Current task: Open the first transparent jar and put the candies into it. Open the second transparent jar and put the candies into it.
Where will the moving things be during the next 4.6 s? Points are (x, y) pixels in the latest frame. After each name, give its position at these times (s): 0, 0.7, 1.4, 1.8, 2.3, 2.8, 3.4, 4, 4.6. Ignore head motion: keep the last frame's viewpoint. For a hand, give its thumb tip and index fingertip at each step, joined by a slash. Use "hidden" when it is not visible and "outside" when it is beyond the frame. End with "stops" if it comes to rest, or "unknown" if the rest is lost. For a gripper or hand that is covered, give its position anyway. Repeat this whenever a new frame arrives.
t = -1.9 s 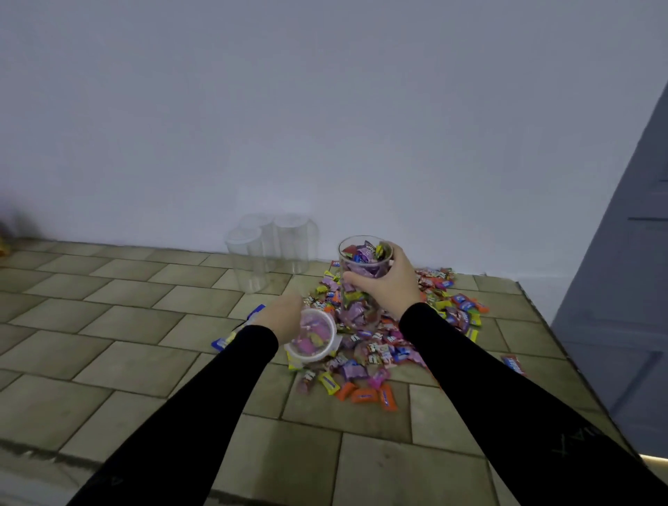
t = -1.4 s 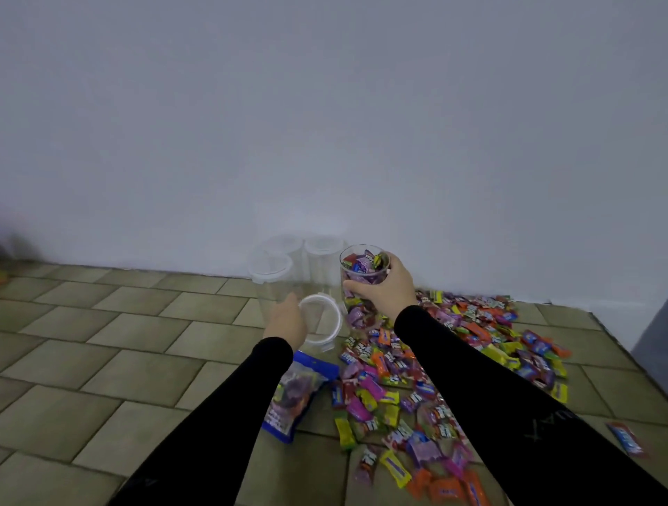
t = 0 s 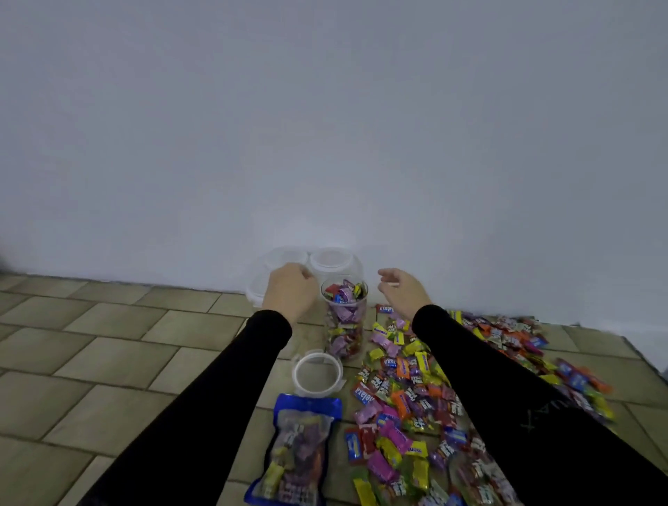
tall transparent plastic jar: (334, 271) (342, 271) (381, 243) (456, 311) (570, 463) outside outside outside outside
round clear lid with white rim: (332, 259) (337, 253) (380, 213) (461, 268) (596, 425) outside outside outside outside
left hand: (307, 279)/(313, 284) (356, 266)/(332, 245) (407, 226)/(378, 190) (509, 276)/(448, 240) (561, 343)/(539, 396) (626, 436)/(608, 489) (647, 471)/outside outside outside
right hand: (379, 284)/(378, 271) (347, 283)/(341, 268) (381, 253)/(383, 215) (444, 315)/(452, 266) (590, 484)/(577, 401) outside outside outside/(596, 495) outside

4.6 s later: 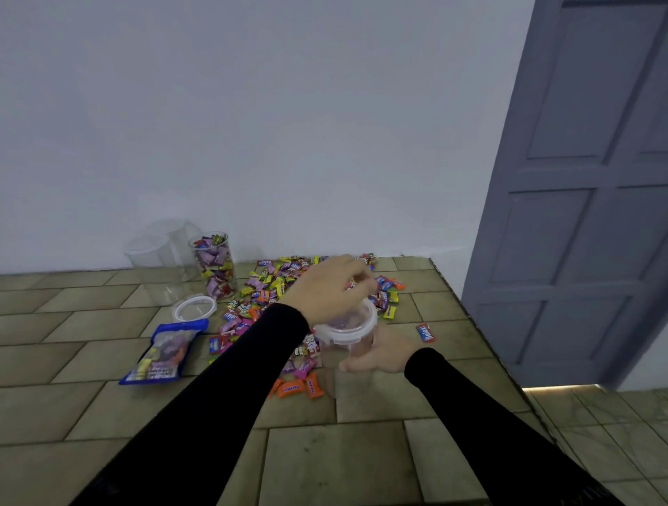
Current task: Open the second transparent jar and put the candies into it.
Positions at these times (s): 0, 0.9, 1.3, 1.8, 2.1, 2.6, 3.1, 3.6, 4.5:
round clear lid with white rim: (347, 320) (347, 319) (335, 295) (287, 391) (295, 427) (290, 418) (296, 417) stops
left hand: (378, 283)/(370, 283) (358, 350)/(352, 301) (348, 303)/(340, 275) (285, 356)/(288, 370) (302, 387)/(311, 391) (312, 370)/(311, 372) (341, 359)/(331, 322) (342, 335)/(339, 315) (330, 332)/(323, 327)
right hand: (345, 363)/(344, 334) (343, 371)/(331, 329) (340, 368)/(340, 320) (345, 372)/(346, 324) (341, 379)/(346, 328) (378, 376)/(368, 340) (369, 347)/(393, 318) (344, 340)/(359, 303) (352, 324)/(356, 321)

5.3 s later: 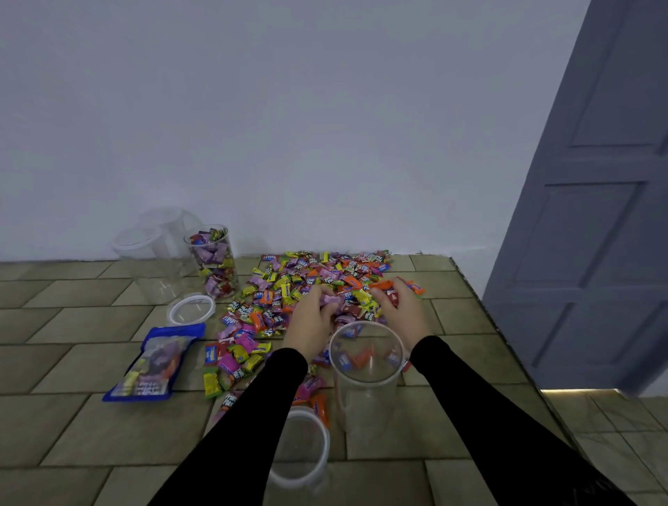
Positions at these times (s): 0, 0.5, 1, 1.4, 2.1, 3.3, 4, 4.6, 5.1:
handful of wrapped candies: (329, 300) (328, 274) (321, 251) (329, 267) (334, 265) (359, 411) (359, 411) (359, 411) hidden
handful of wrapped candies: (387, 291) (398, 263) (402, 258) (408, 270) (398, 267) (393, 269) (383, 276) (371, 294) (366, 316)
left hand: (334, 299)/(335, 298) (336, 273)/(335, 269) (324, 252)/(323, 244) (336, 268)/(336, 259) (343, 266)/(342, 257) (350, 321)/(336, 313) (311, 306)/(369, 322) (319, 298)/(362, 318) (323, 298)/(366, 317)
right hand: (370, 287)/(374, 288) (382, 254)/(380, 260) (386, 248)/(384, 250) (393, 253)/(390, 257) (384, 253)/(383, 258) (376, 255)/(377, 272) (365, 269)/(367, 271) (341, 295)/(354, 294) (331, 319)/(334, 316)

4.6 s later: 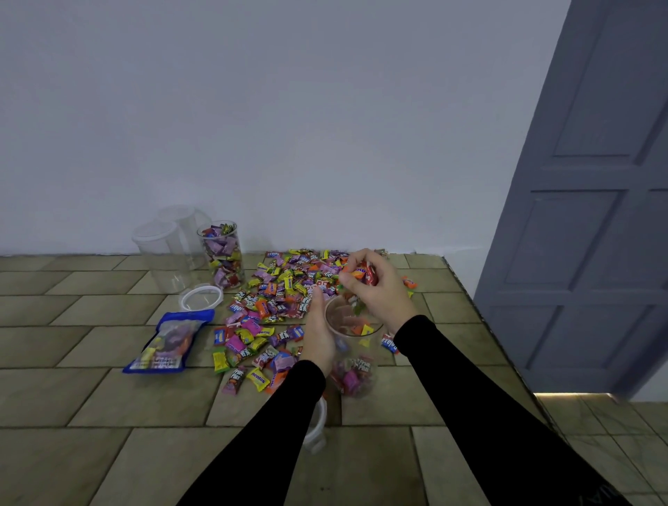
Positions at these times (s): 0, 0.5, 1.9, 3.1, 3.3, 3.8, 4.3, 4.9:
handful of wrapped candies: (364, 274) (360, 293) hidden hidden hidden hidden hidden hidden
handful of wrapped candies: hidden hidden hidden (237, 338) (235, 336) (229, 333) (240, 288) (320, 280)
handful of wrapped candies: hidden hidden hidden (288, 326) (288, 324) (280, 303) (266, 266) (368, 264)
left hand: (319, 280)/(357, 301) (323, 280)/(361, 300) (281, 368)/(255, 327) (258, 334)/(249, 331) (253, 331)/(245, 338) (249, 325)/(240, 338) (244, 275)/(249, 292) (332, 262)/(339, 282)
right hand: (339, 276)/(350, 273) (330, 294)/(332, 292) (286, 333)/(292, 321) (268, 324)/(282, 327) (268, 319)/(283, 326) (267, 294)/(278, 312) (266, 232)/(267, 259) (377, 228)/(367, 259)

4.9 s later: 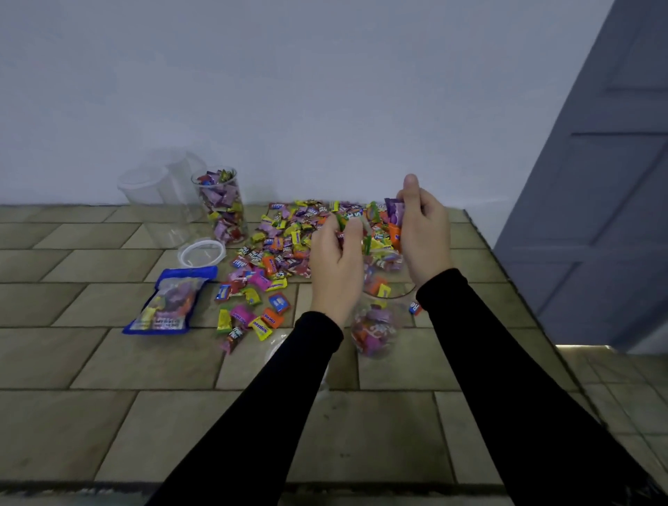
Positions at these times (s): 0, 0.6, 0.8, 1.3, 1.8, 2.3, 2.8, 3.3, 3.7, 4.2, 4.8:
handful of wrapped candies: (340, 236) (361, 250) (363, 253) hidden hidden hidden hidden hidden hidden hidden hidden
handful of wrapped candies: (397, 217) (412, 223) (414, 224) (411, 222) (404, 218) (408, 216) (401, 222) (396, 226) hidden hidden hidden
left hand: (356, 215)/(362, 238) (378, 244)/(359, 264) (381, 242)/(366, 263) (369, 240)/(380, 235) (350, 234)/(392, 249) (348, 237)/(388, 251) (348, 240)/(386, 250) (355, 232)/(388, 250) (339, 240)/(362, 254) (361, 238)/(358, 235) (365, 205)/(355, 197)
right hand: (410, 174)/(395, 211) (427, 180)/(405, 210) (428, 177)/(404, 211) (428, 178)/(402, 217) (399, 198)/(400, 212) (406, 194)/(409, 206) (393, 207)/(402, 219) (390, 214)/(384, 229) (413, 238)/(412, 249) (395, 235)/(394, 236) (377, 204)/(387, 198)

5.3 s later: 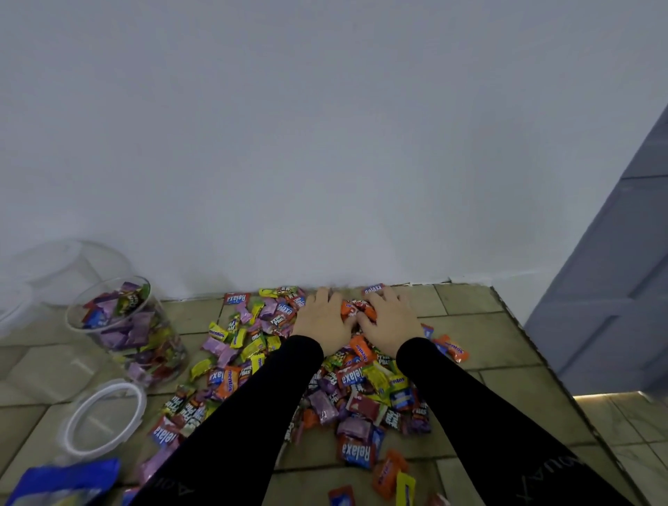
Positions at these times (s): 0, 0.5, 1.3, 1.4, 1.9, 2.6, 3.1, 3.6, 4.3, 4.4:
handful of wrapped candies: (324, 307) (328, 317) (316, 352) (317, 363) (286, 422) outside outside outside hidden hidden
handful of wrapped candies: (376, 307) (370, 312) (391, 333) (399, 336) (439, 377) (452, 451) (428, 464) (430, 465) (410, 488) outside
left hand: (353, 311)/(339, 295) (335, 328)/(335, 310) (331, 351)/(325, 338) (332, 361)/(325, 347) (306, 413)/(300, 402) outside outside outside outside/(394, 499) outside
right hand: (359, 308)/(365, 294) (362, 310)/(367, 298) (377, 332)/(379, 330) (388, 336)/(382, 332) (427, 372)/(408, 377) (440, 442)/(420, 453) (406, 443)/(406, 490) (410, 438)/(408, 496) (398, 463)/outside (390, 493)/outside

